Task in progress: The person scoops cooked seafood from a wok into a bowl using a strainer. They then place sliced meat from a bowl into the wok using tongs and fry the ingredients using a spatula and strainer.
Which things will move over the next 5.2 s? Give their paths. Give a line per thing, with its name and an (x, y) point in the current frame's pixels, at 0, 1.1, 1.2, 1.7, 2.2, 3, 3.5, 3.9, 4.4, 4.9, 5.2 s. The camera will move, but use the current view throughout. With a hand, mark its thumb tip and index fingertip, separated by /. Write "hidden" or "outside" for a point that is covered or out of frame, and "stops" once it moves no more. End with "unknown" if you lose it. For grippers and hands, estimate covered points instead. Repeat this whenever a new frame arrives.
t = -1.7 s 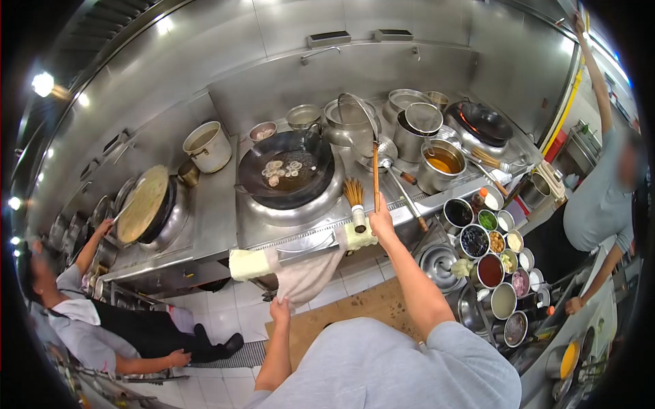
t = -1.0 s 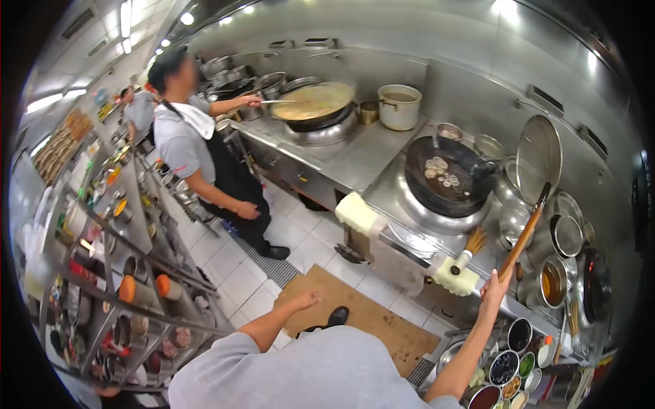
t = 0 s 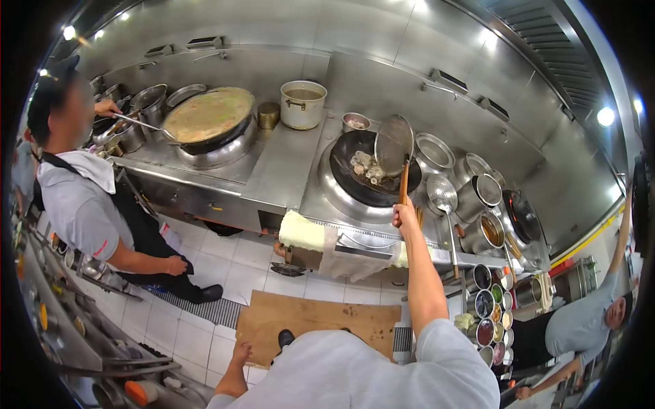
mesh strainer with wooden handle: (395, 148) (393, 164) (384, 160) (374, 162) (414, 153) (383, 165) stops
long steel ladle: (450, 230) (450, 230) (450, 230) (450, 230) (450, 230) (450, 230) (450, 230) (450, 230) (452, 234) (455, 220) (461, 216)
cooked squid rings: (365, 167) (369, 168) (365, 162) (367, 164) (411, 159) (377, 163) (385, 164) stops
left hand: (250, 343)/(249, 339) (250, 332)/(251, 330) (252, 338)/(254, 336) (257, 341)/(258, 340) (255, 331)/(255, 328) (271, 328)/(269, 323) (287, 309)/(284, 306) (350, 248)/(352, 242) (359, 251)/(360, 245) (384, 197)/(391, 208) (396, 188)/(399, 193)
right hand: (395, 205)/(402, 191) (369, 190)/(374, 191) (374, 185)/(376, 188) (385, 189)/(385, 193) (415, 199)/(420, 193) (397, 196)/(392, 198) (375, 285)/(368, 283) (399, 339)/(400, 336) (459, 276)/(466, 272) (451, 244)/(451, 247) (445, 249)/(446, 249)

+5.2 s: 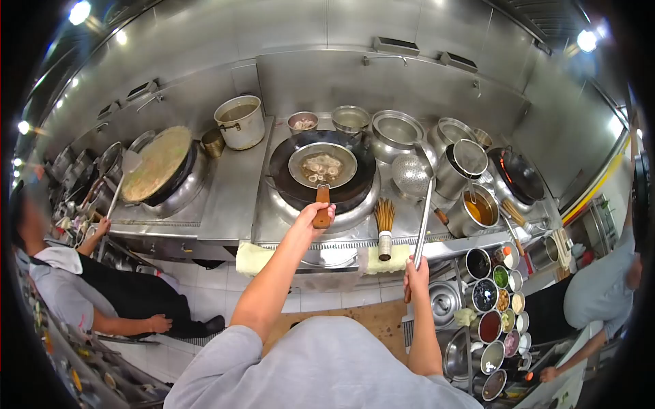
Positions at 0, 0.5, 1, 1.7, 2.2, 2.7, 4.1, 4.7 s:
mesh strainer with wooden handle: (322, 169) (314, 149) (320, 162) (319, 162) (325, 162) (326, 166) (461, 150) (469, 158)
long steel ladle: (426, 210) (365, 165) (348, 177) (365, 179) (369, 180) (361, 186) (427, 247) (426, 255)
cooked squid rings: (322, 167) (316, 138) (317, 162) (321, 164) (325, 165) (327, 168) (434, 213) (432, 224)
left hand: (326, 201)/(332, 205) (301, 233)/(302, 222) (299, 245)/(300, 233) (304, 241)/(305, 231) (309, 243)/(310, 232) (310, 243)/(310, 234) (459, 188)/(459, 186) (451, 193)/(450, 193)
right hand: (406, 260)/(409, 259) (359, 211)/(369, 195) (348, 220)/(359, 202) (366, 226)/(379, 203) (369, 224)/(379, 204) (362, 233)/(373, 212) (430, 268)/(429, 264) (429, 282)/(427, 276)

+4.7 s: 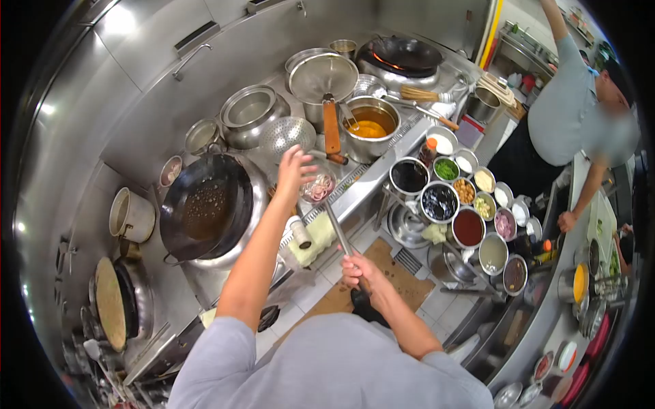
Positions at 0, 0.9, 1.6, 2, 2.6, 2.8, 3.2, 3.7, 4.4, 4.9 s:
long steel ladle: (334, 223) outside outside outside hidden hidden outside outside outside outside
cooked squid rings: (318, 186) (537, 405) (504, 397) stops
left hand: (300, 152)/(304, 149) (311, 333)/(315, 330) (312, 372)/(317, 367) (295, 376)/(298, 370) (307, 350)/(308, 350) (355, 343)/(356, 344) outside outside outside outside
right hand: (348, 256)/(343, 249) outside outside outside outside unknown

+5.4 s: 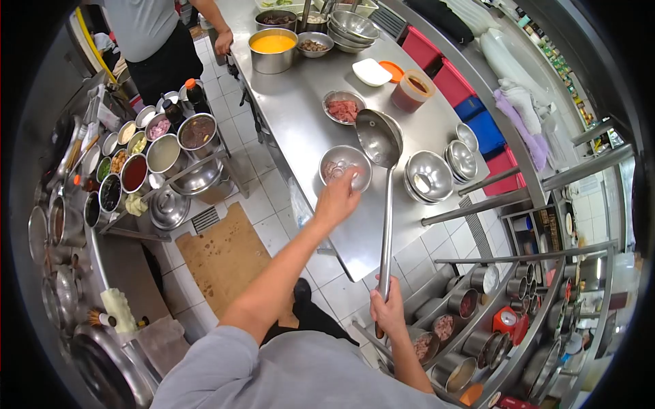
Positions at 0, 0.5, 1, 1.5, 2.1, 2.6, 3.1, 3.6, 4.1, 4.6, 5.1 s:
long steel ladle: (389, 210) (385, 212) (387, 212) (148, 202) (96, 303) stops
small steel bowl of sliced red meat: (344, 107) (344, 107) (344, 107) (344, 107) (344, 107) (344, 107) (344, 107) (317, 108) (152, 329) (169, 364) (169, 314)
beige cloth towel: (162, 348) (162, 348) (162, 348) (162, 348) (173, 369) (174, 355) (165, 352) stops
left hand: (356, 188)/(357, 171) (340, 177)/(344, 164) (314, 189)/(310, 172) (208, 374)/(201, 379) (176, 369)/(176, 366) (194, 363)/(196, 363) (194, 343)/(192, 339) (216, 359)/(212, 354) (143, 346)/(147, 342) (177, 374)/(177, 373) (174, 328)/(178, 327)
right hand: (373, 290)/(379, 278) (374, 285)/(379, 274) (381, 292)/(383, 278) (201, 307)/(193, 273) (107, 312)/(99, 302) (177, 278)/(169, 266) (316, 119)/(322, 118) (308, 119)/(314, 118) (157, 313)/(156, 309) (186, 299)/(183, 294) (251, 124)/(256, 119)

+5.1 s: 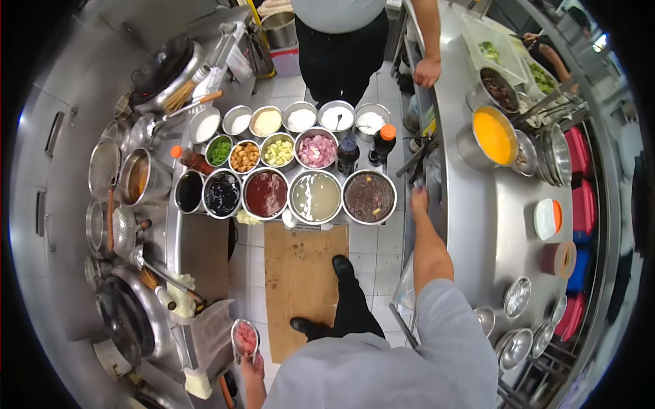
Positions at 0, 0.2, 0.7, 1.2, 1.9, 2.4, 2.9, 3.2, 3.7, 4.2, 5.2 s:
small steel bowl of sliced red meat: (245, 337) (244, 324) (251, 334) (267, 387) outside outside outside outside outside (142, 403) (148, 405)
dark metal tongs: (418, 162) (418, 162) (414, 189) (409, 226) (160, 307) (121, 371) (135, 403) outside outside (116, 396) (133, 392)
left hand: (244, 351)/(246, 348) (243, 341)/(244, 338) (250, 348)/(251, 350) (272, 396)/(272, 396) outside outside outside outside outside (149, 404)/(152, 406) (155, 406)/(158, 407)
right hand: (414, 187)/(421, 183) (417, 156)/(425, 156) (418, 142)/(420, 144) (395, 243)/(404, 242) (174, 329)/(158, 307) (128, 378)/(112, 373) (125, 401)/outside outside outside (117, 402)/(110, 398) (128, 395)/(122, 393)

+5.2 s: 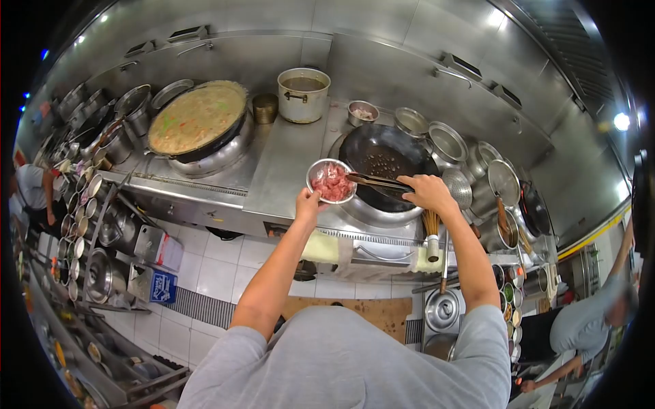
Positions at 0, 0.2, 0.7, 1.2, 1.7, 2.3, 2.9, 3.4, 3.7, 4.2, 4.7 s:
small steel bowl of sliced red meat: (332, 181) (320, 191) (296, 198) (318, 170) (316, 191) (306, 172) (318, 188) (289, 188) (311, 168) (312, 188) (247, 219)
dark metal tongs: (381, 183) (404, 166) (405, 144) (370, 148) (419, 173) (353, 164) (402, 157) (385, 151) (342, 169) (415, 165) (413, 197)
left hand: (320, 189)/(316, 192) (308, 198)/(305, 200) (284, 206)/(281, 211) (308, 180)/(304, 186) (305, 201)/(301, 206) (296, 185)/(291, 190) (307, 197)/(302, 203) (279, 197)/(277, 203) (299, 182)/(294, 188) (301, 198)/(296, 203) (240, 234)/(238, 238)
right hand: (409, 192)/(405, 174) (429, 182)/(427, 165) (413, 165)/(422, 151) (399, 166)/(395, 146) (436, 182)/(436, 172) (388, 178)/(383, 153) (422, 169)/(421, 155) (403, 164)/(402, 143) (372, 180)/(364, 159) (435, 179)/(434, 163) (424, 213)/(431, 199)

